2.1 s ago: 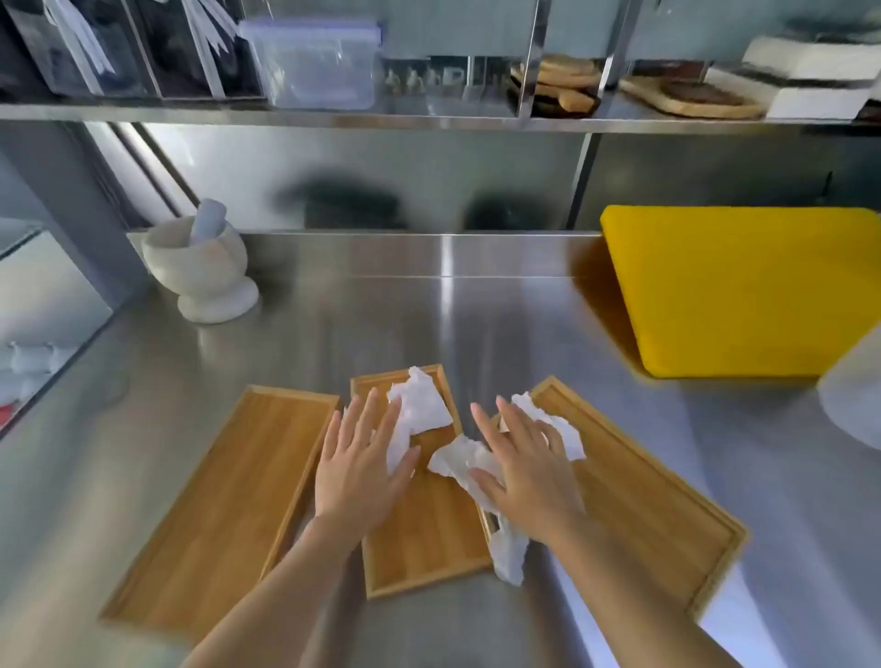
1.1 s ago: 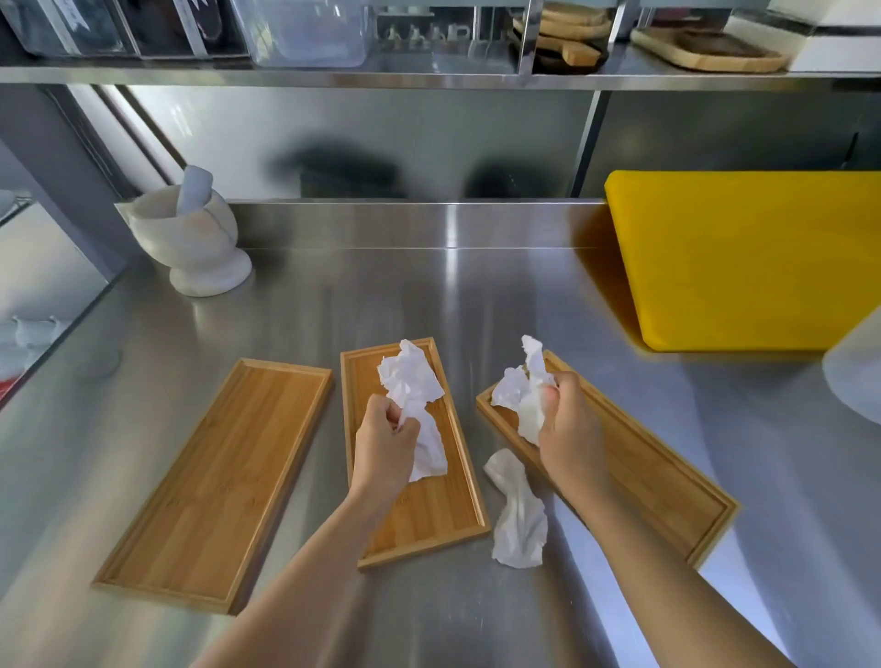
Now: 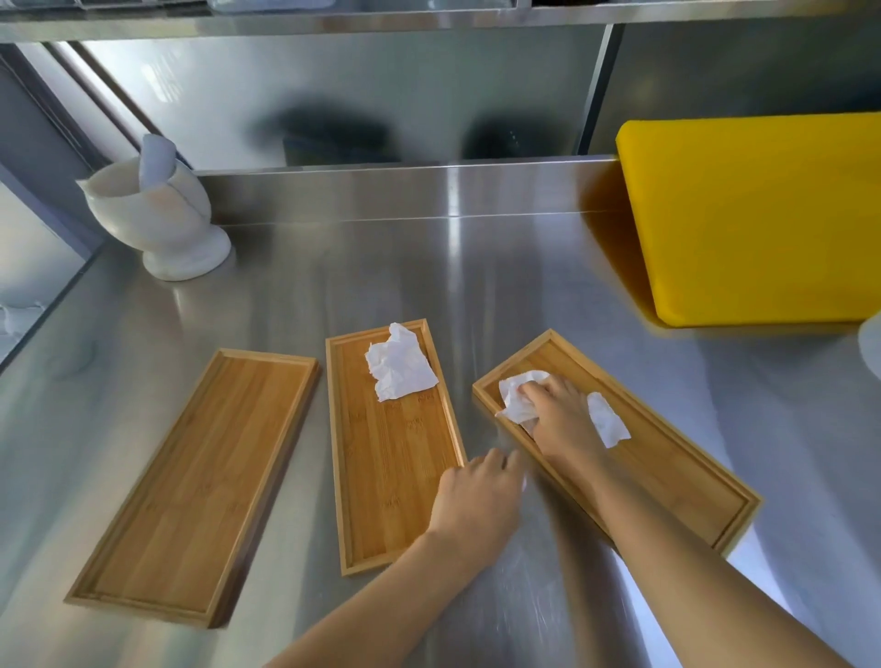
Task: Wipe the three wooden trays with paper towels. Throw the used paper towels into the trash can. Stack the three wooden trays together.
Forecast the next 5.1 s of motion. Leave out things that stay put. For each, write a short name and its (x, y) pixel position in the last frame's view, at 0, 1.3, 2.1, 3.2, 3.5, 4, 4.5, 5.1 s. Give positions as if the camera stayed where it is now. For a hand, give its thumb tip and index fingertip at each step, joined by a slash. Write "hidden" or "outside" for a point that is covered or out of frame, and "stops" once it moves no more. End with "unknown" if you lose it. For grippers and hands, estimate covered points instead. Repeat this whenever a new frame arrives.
rectangular wooden tray: (619, 452) (619, 452) (619, 452) (619, 452) (619, 452) (619, 452) (595, 455) (580, 445)
crumpled white paper towel: (401, 364) (528, 469) outside hidden hidden hidden hidden hidden
crumpled white paper towel: (530, 398) outside outside hidden hidden hidden hidden hidden
left hand: (508, 482)/(516, 459) (520, 474)/(521, 465) outside outside outside (678, 422)/(651, 400) (621, 495)/(559, 446) (565, 474)/(524, 459)
right hand: (524, 407)/(516, 381) (722, 502)/(710, 492) outside outside outside (860, 491)/(852, 444) (687, 486)/(712, 460) (645, 477)/(647, 498)

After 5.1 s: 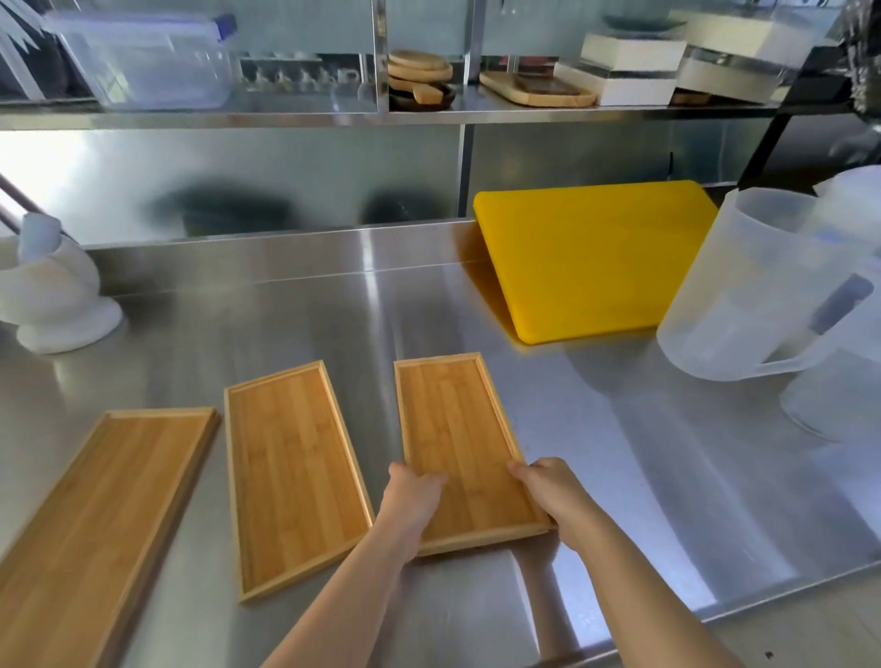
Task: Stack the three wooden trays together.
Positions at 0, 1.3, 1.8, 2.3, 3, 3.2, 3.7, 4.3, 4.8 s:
rectangular wooden tray: (461, 448) (302, 458) (295, 460) (294, 456) (292, 458) (282, 458) stops
rectangular wooden tray: (99, 530) (99, 530) (99, 530) (99, 530) (99, 530) (99, 530) (117, 529) (86, 566) (208, 433)
left hand: (442, 468)/(413, 466) (234, 510)/(233, 506) (280, 573)/(253, 532) (257, 580)/(245, 562) (256, 587)/(249, 572) (220, 587)/(218, 549) (9, 621)/outside (5, 615)/(12, 640) (126, 483)/(135, 532)
right hand: (507, 460)/(515, 480) (345, 459)/(362, 487) (334, 540)/(345, 487) (357, 540)/(361, 520) (351, 548)/(364, 520) (307, 500)/(328, 472) (59, 595)/(147, 525) (120, 555)/(129, 560) (249, 434)/(259, 461)

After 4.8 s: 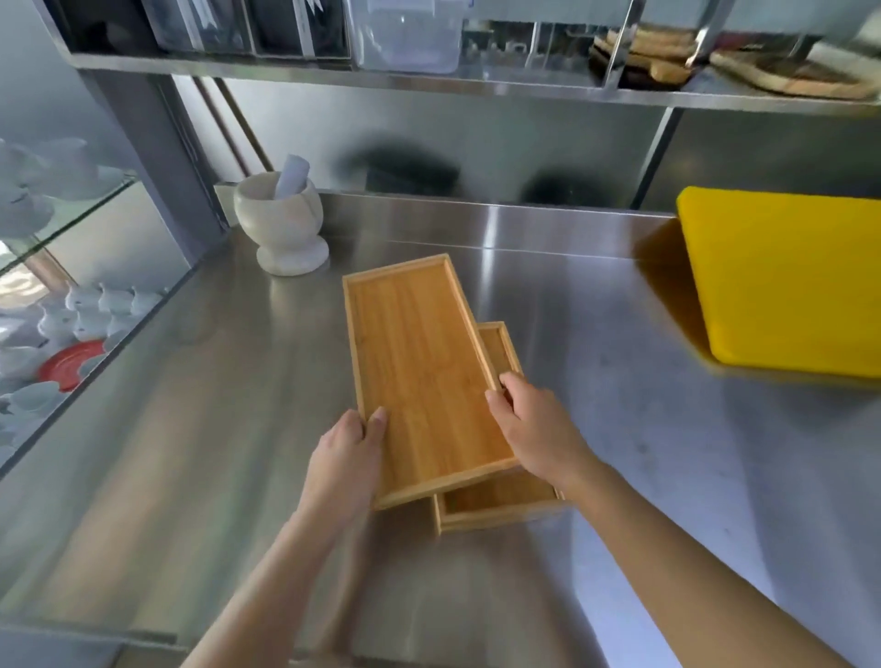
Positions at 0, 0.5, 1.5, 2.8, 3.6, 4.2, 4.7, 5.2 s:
rectangular wooden tray: (502, 493) (502, 493) (505, 517) (504, 514) (500, 509) (499, 502) stops
rectangular wooden tray: (502, 523) (502, 523) (507, 526) (505, 523) (501, 513) (496, 496) stops
rectangular wooden tray: (424, 375) (489, 403) (483, 408) stops
left hand: (376, 401)/(374, 444) (444, 419)/(439, 438) (455, 530)/(458, 497) (449, 523)/(428, 470) (415, 344)/(454, 362) (415, 313)/(440, 332) (422, 328)/(441, 341) (432, 360)/(445, 366)
right hand: (484, 386)/(502, 414) (546, 419)/(558, 444) (543, 505)/(545, 476) (539, 501)/(542, 448) (516, 362)/(509, 374) (498, 297)/(494, 315) (499, 314)/(497, 329) (517, 364)/(512, 363)

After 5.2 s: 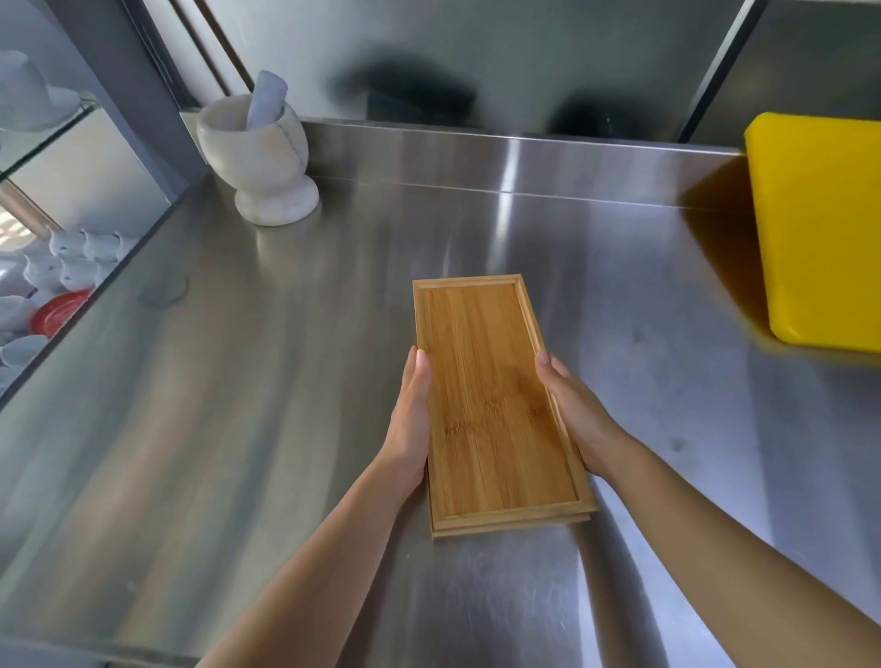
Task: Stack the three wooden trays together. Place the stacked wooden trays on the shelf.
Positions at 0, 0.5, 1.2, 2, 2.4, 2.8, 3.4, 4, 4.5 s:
rectangular wooden tray: (512, 523) (509, 522) (500, 520) (522, 520) (527, 440) (582, 103) outside outside outside
rectangular wooden tray: (512, 530) (509, 531) (500, 533) (522, 537) (526, 455) (577, 125) outside outside outside
rectangular wooden tray: (491, 397) (489, 395) (490, 395) (496, 397) (516, 313) outside outside outside outside
left hand: (431, 344)/(450, 343) (431, 406)/(420, 383) (444, 425)/(426, 428) (455, 486)/(463, 483) (466, 389)/(472, 390) (529, 12)/(525, 39) outside outside outside
right hand: (536, 348)/(529, 340) (558, 408)/(537, 385) (585, 440)/(537, 414) (574, 460)/(557, 423) (595, 380)/(579, 349) (679, 40)/(663, 36) outside outside outside

